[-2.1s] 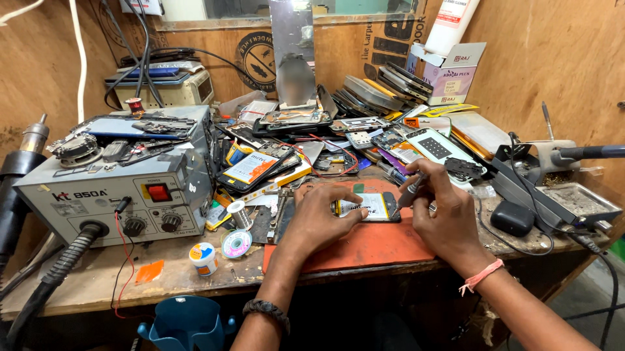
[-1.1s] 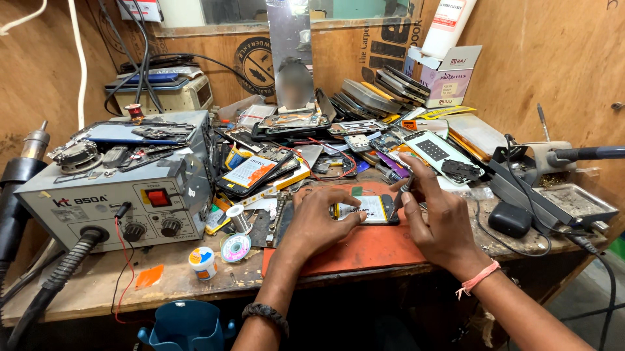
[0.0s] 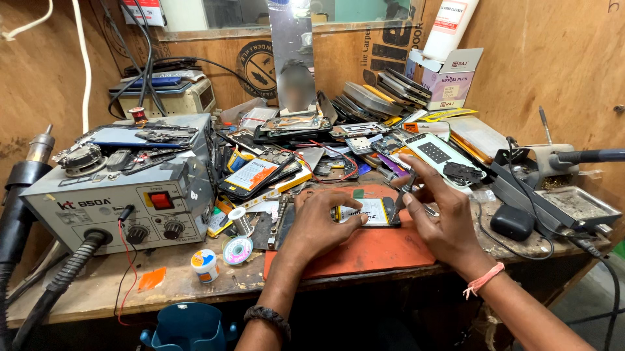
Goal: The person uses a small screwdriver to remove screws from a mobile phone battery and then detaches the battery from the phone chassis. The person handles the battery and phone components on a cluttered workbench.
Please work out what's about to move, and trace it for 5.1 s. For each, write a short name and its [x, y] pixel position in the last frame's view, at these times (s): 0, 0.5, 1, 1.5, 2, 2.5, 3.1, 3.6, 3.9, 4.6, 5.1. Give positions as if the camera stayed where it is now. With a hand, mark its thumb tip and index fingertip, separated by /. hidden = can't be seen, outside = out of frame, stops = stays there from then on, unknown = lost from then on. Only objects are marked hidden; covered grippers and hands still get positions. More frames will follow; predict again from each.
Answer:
right hand: [406, 197]/[403, 155] [405, 196]/[403, 152] [394, 199]/[399, 157] [389, 204]/[398, 161] [407, 198]/[403, 159] [404, 201]/[399, 157] [394, 201]/[399, 160] [394, 207]/[400, 161] [389, 204]/[398, 159] stops

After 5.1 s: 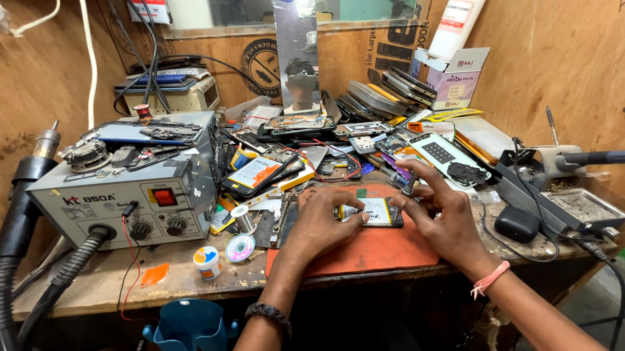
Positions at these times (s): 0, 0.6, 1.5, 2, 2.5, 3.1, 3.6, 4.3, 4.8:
small silver precision screwdriver: [405, 194] [411, 190] [408, 192] [384, 206] [378, 212] [379, 215] [388, 203] [415, 178] [428, 184]
left hand: [365, 220]/[358, 210] [365, 220]/[358, 210] [365, 220]/[357, 210] [348, 188]/[352, 196] [338, 178]/[343, 192] [342, 180]/[345, 193] [347, 185]/[348, 193] [374, 220]/[372, 206] [401, 238]/[394, 200]
right hand: [395, 201]/[400, 161] [400, 199]/[409, 158] [409, 186]/[415, 163] [403, 197]/[393, 178] [396, 206]/[385, 187] [400, 203]/[389, 198] [408, 192]/[399, 186] [429, 181]/[429, 162] [434, 182]/[445, 160]

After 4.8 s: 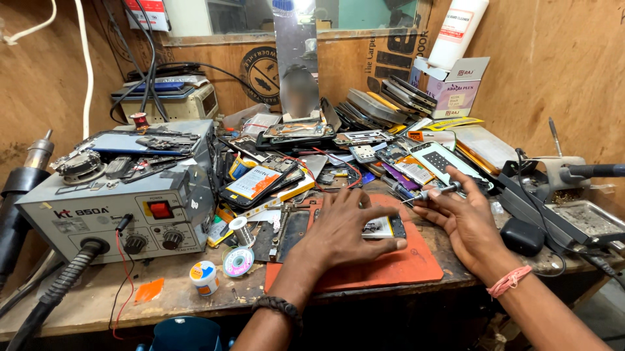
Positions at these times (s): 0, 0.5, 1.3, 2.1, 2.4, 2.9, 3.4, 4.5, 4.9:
left hand: [403, 251]/[395, 211] [400, 255]/[389, 214] [401, 259]/[388, 217] [385, 248]/[389, 219] stops
right hand: [436, 193]/[446, 169] [434, 194]/[447, 177] [428, 196]/[444, 183] [431, 196]/[447, 182] stops

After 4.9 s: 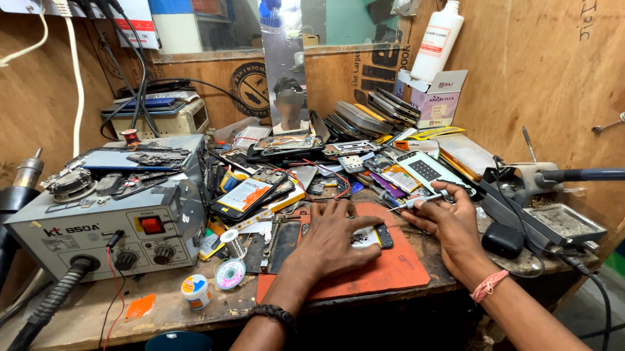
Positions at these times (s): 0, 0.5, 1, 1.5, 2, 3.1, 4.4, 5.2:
small silver precision screwdriver: [416, 202] [409, 209] [407, 209] [408, 205] [407, 207] [408, 207] [408, 206] [401, 198]
right hand: [421, 202]/[435, 187] [415, 206]/[423, 190] [412, 207]/[422, 190] [414, 205]/[428, 192] [413, 206]/[426, 192] [414, 206]/[427, 192] [413, 205]/[427, 191] [402, 203]/[414, 166]

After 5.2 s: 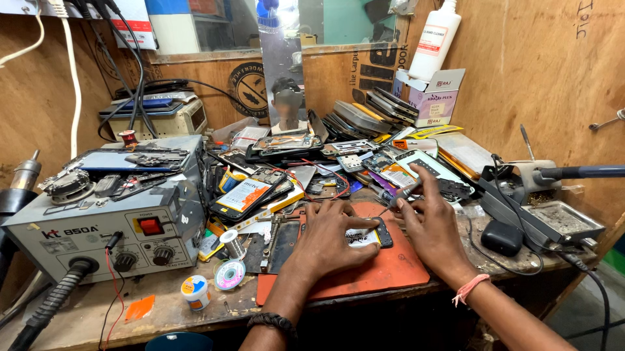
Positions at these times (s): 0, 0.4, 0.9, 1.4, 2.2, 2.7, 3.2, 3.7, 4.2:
small silver precision screwdriver: [399, 197] [392, 197] [386, 194] [389, 193] [384, 193] stops
right hand: [401, 202]/[412, 165] [391, 206]/[403, 155] [386, 199]/[391, 152] [387, 197]/[392, 152] [387, 192]/[384, 157] [381, 194]/[389, 160] [375, 199]/[375, 163] [388, 194]/[381, 161] [381, 194]/[380, 161]

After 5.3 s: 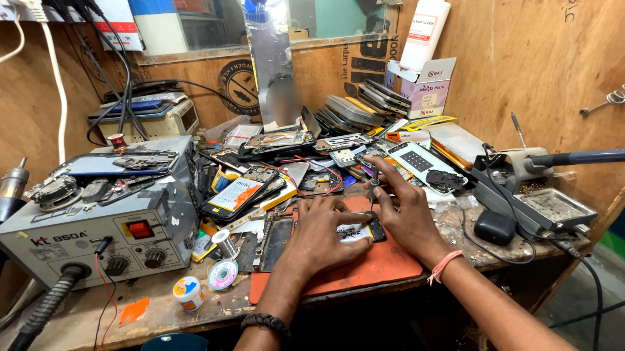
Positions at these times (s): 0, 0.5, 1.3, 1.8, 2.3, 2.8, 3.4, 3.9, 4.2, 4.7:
left hand: [366, 246]/[367, 222] [326, 213]/[334, 205] [327, 218]/[335, 215] stops
right hand: [376, 191]/[367, 157] [378, 192]/[368, 157] [373, 193]/[366, 158] [376, 188]/[368, 153] [371, 189]/[368, 154] [365, 191]/[365, 154] [373, 186]/[369, 153] [368, 189]/[368, 156] [360, 191]/[364, 157] [380, 182]/[375, 149]

